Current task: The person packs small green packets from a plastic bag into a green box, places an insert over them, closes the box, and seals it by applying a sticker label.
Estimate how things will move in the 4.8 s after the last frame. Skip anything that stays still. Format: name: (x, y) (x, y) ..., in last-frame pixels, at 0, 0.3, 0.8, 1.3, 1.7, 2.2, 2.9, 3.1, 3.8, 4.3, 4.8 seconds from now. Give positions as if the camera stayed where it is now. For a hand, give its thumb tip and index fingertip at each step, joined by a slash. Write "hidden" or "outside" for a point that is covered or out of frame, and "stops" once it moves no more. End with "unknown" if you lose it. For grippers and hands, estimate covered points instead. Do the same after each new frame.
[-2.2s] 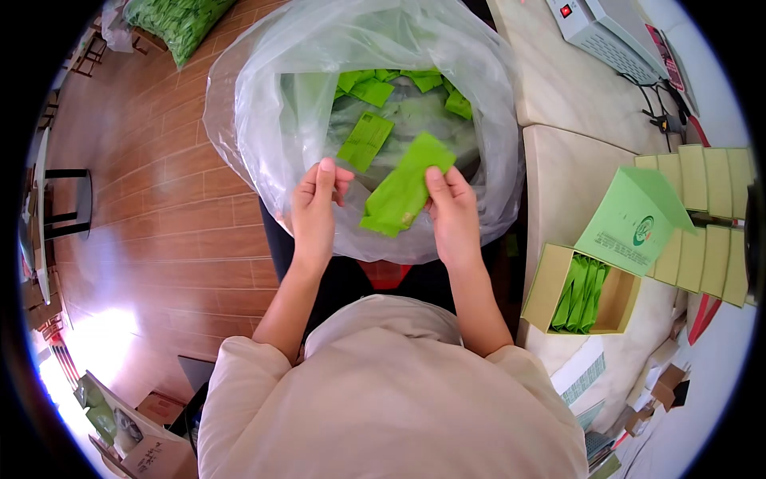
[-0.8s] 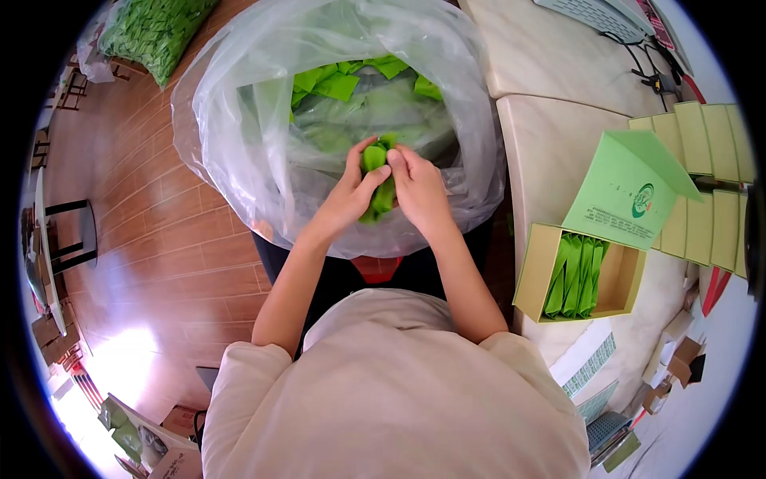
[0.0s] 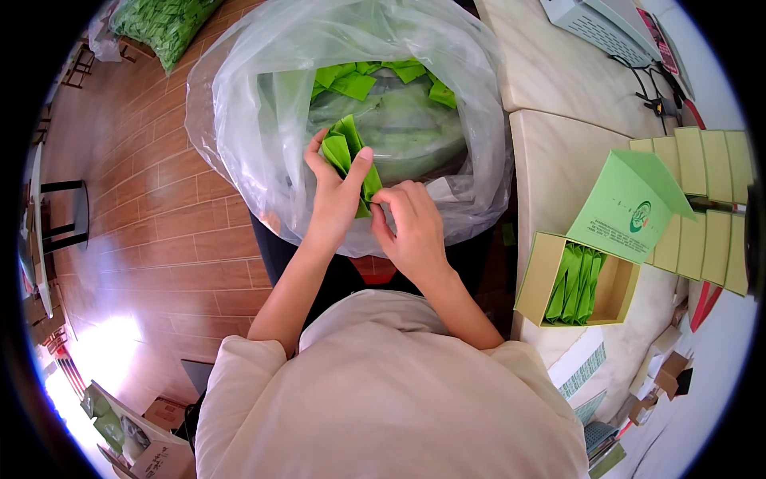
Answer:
bunch of small green packets: (352, 163) (365, 180) (326, 170) (328, 175) (340, 170) (322, 162) (349, 183) (352, 185) (340, 177) (340, 155) (432, 203)
small green packet: (443, 93) (443, 93) (443, 93) (443, 93) (431, 84) (389, 153) (360, 172) hidden hidden hidden hidden
small green packet: hidden hidden hidden hidden hidden hidden hidden hidden (415, 69) (430, 177) (443, 244)
left hand: (366, 148)/(329, 132) (371, 158)/(378, 161) (328, 159)/(303, 139) (346, 170)/(283, 148) (357, 165)/(325, 135) (341, 164)/(314, 124) (373, 185)/(352, 144) (371, 186)/(352, 146) (356, 177)/(341, 151) (369, 165)/(334, 122) (455, 225)/(445, 145)
right hand: (376, 211)/(381, 201) (369, 227)/(361, 217) (377, 194)/(388, 212) (370, 204)/(381, 210) (433, 106)/(435, 76) (405, 132)/(419, 115) (363, 160)/(364, 146) (373, 138)/(374, 138) (424, 64)/(427, 45) (441, 191)/(457, 195) (492, 180)/(459, 197)

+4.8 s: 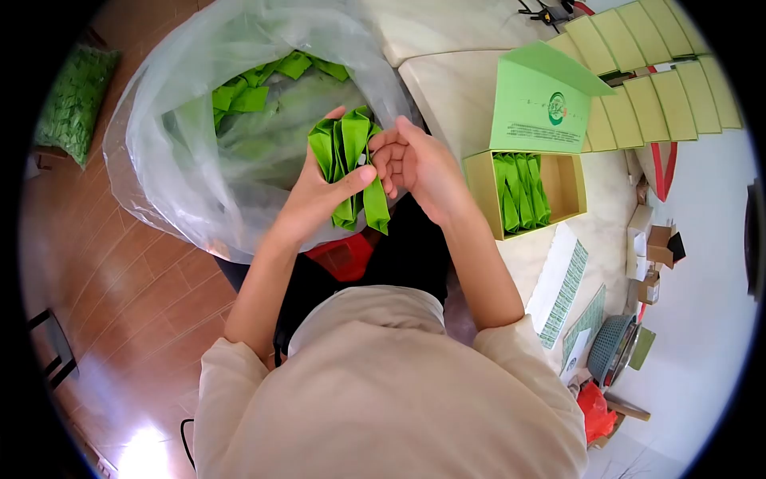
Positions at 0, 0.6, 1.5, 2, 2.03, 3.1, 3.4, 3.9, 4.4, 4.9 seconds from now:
bunch of small green packets: (349, 165) (605, 180) (551, 205) hidden hidden hidden hidden hidden hidden hidden
bunch of small green packets: hidden hidden hidden hidden hidden hidden hidden (230, 142) (246, 175) (265, 196)
large clear plastic bag: (261, 132) (261, 132) (261, 132) (261, 132) (261, 132) (254, 123) (237, 120) (236, 135) stops
left hand: (377, 174)/(343, 112) (624, 181)/(600, 133) (560, 181)/(561, 160) (235, 134)/(190, 106) (219, 139)/(174, 114) (161, 156)/(150, 147) (204, 156)/(215, 103) (208, 187)/(187, 149) (267, 170)/(228, 139) (281, 198)/(257, 158)
right hand: (395, 122)/(372, 151) (632, 160)/(616, 137) (562, 177)/(574, 147) (368, 183)/(373, 151) (350, 164)/(362, 125) (360, 44)/(368, 28) (253, 83)/(246, 81) (249, 155)/(256, 148) (278, 174)/(272, 146) (291, 112)/(292, 97)

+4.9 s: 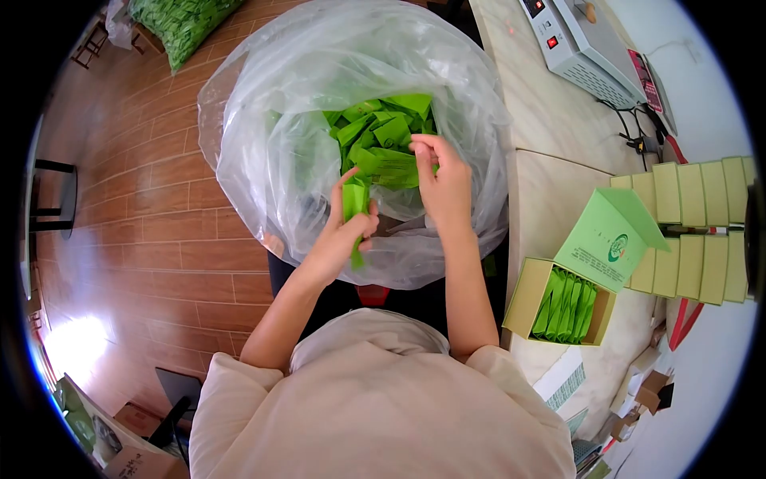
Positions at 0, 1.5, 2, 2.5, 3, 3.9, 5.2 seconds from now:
bunch of small green packets: (356, 213) (366, 203) (359, 200) (375, 218) (373, 207) (350, 206) (631, 339)
small green packet: hidden (438, 171) (438, 171) (441, 165) (390, 198) hidden hidden
left hand: (371, 224)/(361, 176) (375, 174)/(350, 168) (383, 184)/(342, 166) (395, 205)/(375, 185) (391, 214)/(369, 171) (371, 212)/(343, 171) (626, 360)/(651, 310)
right hand: (411, 153)/(417, 141) (387, 257)/(382, 244) (392, 240)/(397, 245) (441, 179)/(448, 169) (421, 246)/(410, 221) (384, 117)/(385, 110) (656, 343)/(654, 317)

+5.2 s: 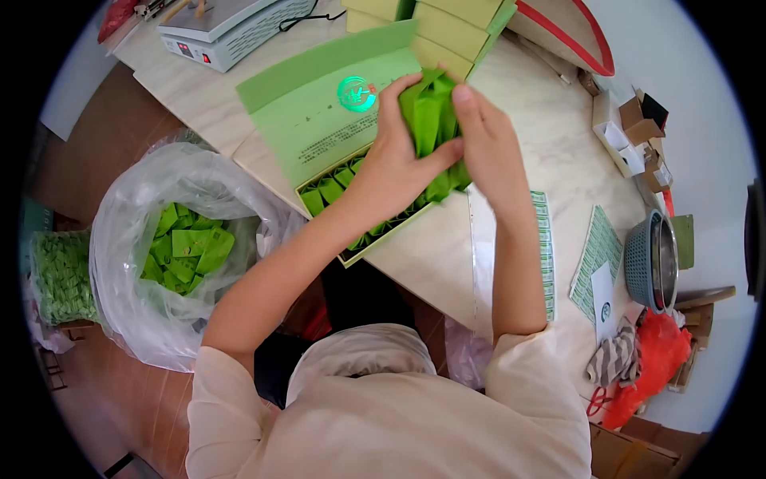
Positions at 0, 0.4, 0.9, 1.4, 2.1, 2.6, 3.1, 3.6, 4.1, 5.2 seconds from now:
bunch of small green packets: (434, 129) (457, 136) (444, 158) (435, 177) hidden hidden hidden hidden hidden hidden
bunch of small green packets: hidden hidden hidden hidden (179, 246) (169, 234) (177, 278) (205, 277) (205, 269) (471, 133)
small green packet: hidden hidden hidden hidden (165, 281) (160, 269) (204, 297) hidden hidden hidden
left hand: (462, 150)/(415, 81) (463, 123)/(425, 96) (444, 126)/(425, 112) (417, 125)/(409, 111) (180, 289)/(157, 286) (159, 277)/(161, 276) (181, 273)/(191, 273) (197, 258)/(191, 247) (202, 245)/(200, 235) (438, 148)/(430, 70)
right hand: (459, 89)/(439, 77) (463, 94)/(448, 92) (444, 122)/(436, 106) (437, 123)/(430, 102) (193, 254)/(181, 230) (174, 219)/(169, 209) (178, 287)/(164, 254) (212, 309)/(200, 257) (237, 303)/(221, 297) (471, 123)/(515, 87)

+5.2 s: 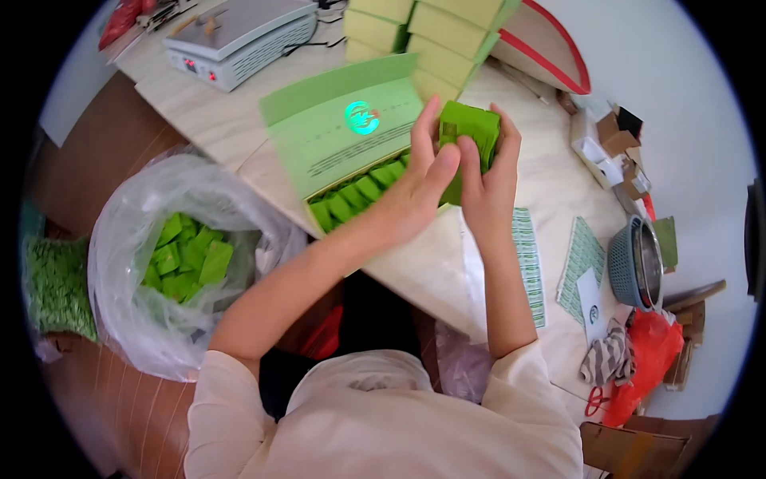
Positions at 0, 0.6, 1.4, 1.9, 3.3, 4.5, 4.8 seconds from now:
bunch of small green packets: (467, 144) (450, 129) (426, 172) hidden hidden hidden hidden
left hand: (443, 155)/(430, 98) (432, 162)/(430, 161) (400, 139)/(403, 119) (393, 214)/(403, 171) (409, 199)/(419, 171) stops
right hand: (463, 140)/(498, 110) (450, 132)/(458, 101) (417, 152)/(438, 117) (438, 155)/(447, 152) (596, 291)/(600, 293) (580, 273)/(584, 280) (561, 300)/(572, 303)

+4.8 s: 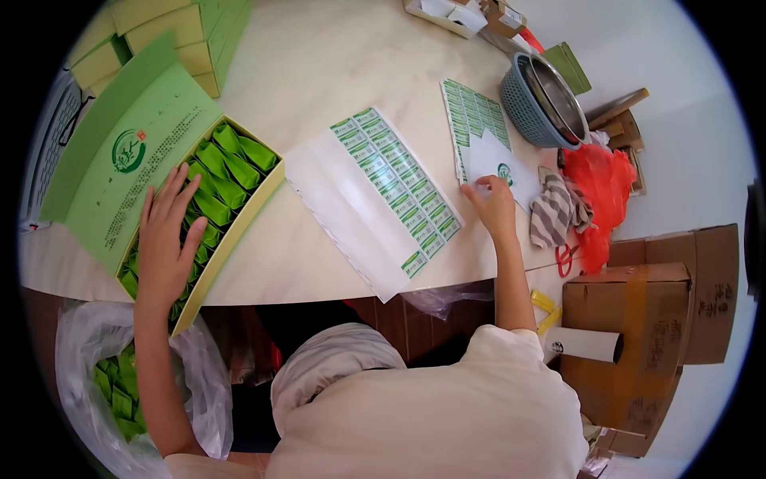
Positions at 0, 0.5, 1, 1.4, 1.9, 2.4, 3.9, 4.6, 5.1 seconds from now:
green box with hinged lid: (203, 219) (203, 219) (203, 219) (203, 219) (203, 219) (203, 219) (205, 230) (209, 211) (200, 235)
translucent insert sheet with green logo: (502, 174) (501, 173) (501, 171) (502, 172) (114, 320) (108, 318) hidden hidden hidden
right hand: (467, 188)/(483, 183) (467, 191)/(481, 191) (470, 191)/(481, 191) (483, 181)/(487, 182) (232, 255)/(194, 242) (176, 328)/(142, 317) (247, 309)/(224, 290) (277, 185)/(235, 159) (234, 320)/(184, 294)

